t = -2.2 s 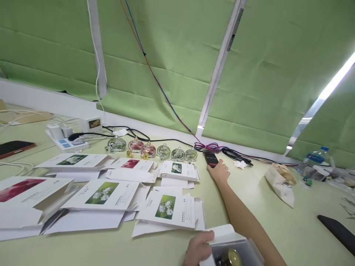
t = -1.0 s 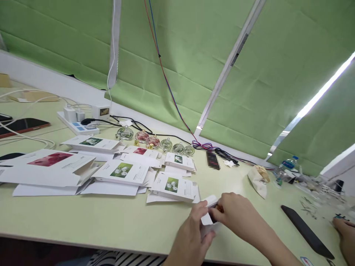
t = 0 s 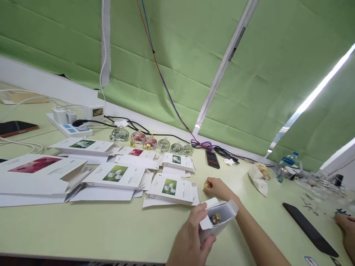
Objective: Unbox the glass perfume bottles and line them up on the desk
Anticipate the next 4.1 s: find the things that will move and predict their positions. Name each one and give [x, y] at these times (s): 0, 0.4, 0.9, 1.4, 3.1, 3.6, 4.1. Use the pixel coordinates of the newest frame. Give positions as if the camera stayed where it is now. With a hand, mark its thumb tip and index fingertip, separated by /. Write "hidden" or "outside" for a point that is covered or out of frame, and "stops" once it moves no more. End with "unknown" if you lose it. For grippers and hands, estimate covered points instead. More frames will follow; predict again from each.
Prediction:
white perfume box with yellow picture: [217, 220] [215, 221] [210, 221] [218, 220] hidden hidden [213, 222]
gold bottle cap: [207, 185] [206, 186] [206, 186] [206, 186] [198, 158] [196, 155] [196, 155]
right hand: [206, 186]/[207, 186] [226, 200]/[227, 210] [223, 215]/[226, 224] [223, 177]/[223, 178] [198, 158]/[199, 158] [224, 168]/[225, 175] [223, 218]/[228, 226]

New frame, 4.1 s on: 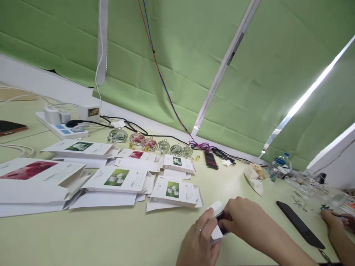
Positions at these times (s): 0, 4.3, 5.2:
white perfume box with yellow picture: [218, 223] [225, 216] [225, 216]
plain white cardboard liner: hidden [207, 175] [218, 179]
left hand: [212, 237]/[216, 221] [205, 220]/[205, 196] [211, 171]/[214, 170]
right hand: [227, 219]/[233, 227] [217, 176]/[213, 180] [229, 177]/[227, 179]

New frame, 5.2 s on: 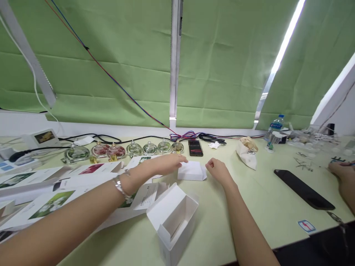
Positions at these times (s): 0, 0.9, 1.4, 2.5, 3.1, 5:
plain white cardboard liner: [192, 171] [196, 173] [198, 172] [200, 172] [197, 176] [191, 175]
left hand: [180, 165]/[187, 162] [196, 186]/[195, 158] [195, 185]/[197, 167] [198, 188]/[200, 168] [197, 183]/[195, 173] [170, 255]/[155, 210]
right hand: [208, 165]/[207, 167] [207, 168]/[206, 165] [206, 165]/[204, 167] [210, 169]/[208, 168] [203, 167]/[202, 169] [195, 220]/[189, 190]

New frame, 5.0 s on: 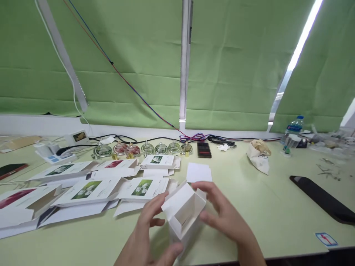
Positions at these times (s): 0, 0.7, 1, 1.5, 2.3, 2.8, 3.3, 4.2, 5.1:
white perfume box with yellow picture: [184, 214] [193, 211] [191, 209] [198, 218] [198, 176] [199, 175] [196, 170] [196, 169] [224, 142]
left hand: [176, 235]/[164, 197] [173, 239]/[171, 221] [164, 231]/[155, 231] outside/[182, 262] [168, 254]/[173, 228] [169, 261]/[180, 243] [178, 259]/[180, 251] [144, 156]/[151, 160] [148, 168]/[157, 168]
right hand: [199, 210]/[195, 184] [199, 206]/[200, 191] [197, 210]/[205, 192] [202, 208]/[196, 194] [217, 190]/[201, 175] [205, 191]/[200, 179] [204, 179]/[204, 165] [202, 151]/[204, 160] [220, 151]/[236, 148]

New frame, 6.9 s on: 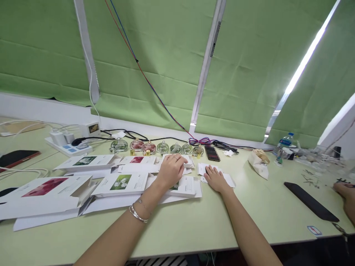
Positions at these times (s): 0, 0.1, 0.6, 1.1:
left hand: [181, 163]/[187, 164] [182, 163]/[187, 161] [181, 163]/[187, 160] [169, 156]/[176, 152]
right hand: [206, 173]/[206, 167] [205, 173]/[206, 167] [205, 165]/[203, 159] [208, 163]/[206, 159]

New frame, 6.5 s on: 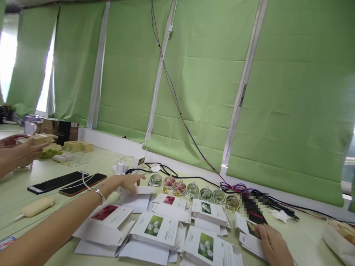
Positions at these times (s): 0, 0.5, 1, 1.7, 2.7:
white perfume box with yellow picture: [252, 231] [253, 233] [254, 229] [262, 236] [270, 243]
flattened white box with dark green flower picture: [136, 190] [141, 189] [147, 185] outside outside
left hand: [133, 194]/[145, 179] [136, 200]/[146, 180] [139, 187]/[147, 186] outside outside
right hand: [260, 228]/[255, 229] [264, 227]/[258, 232] [264, 225]/[258, 230] [283, 244]/[271, 244] outside

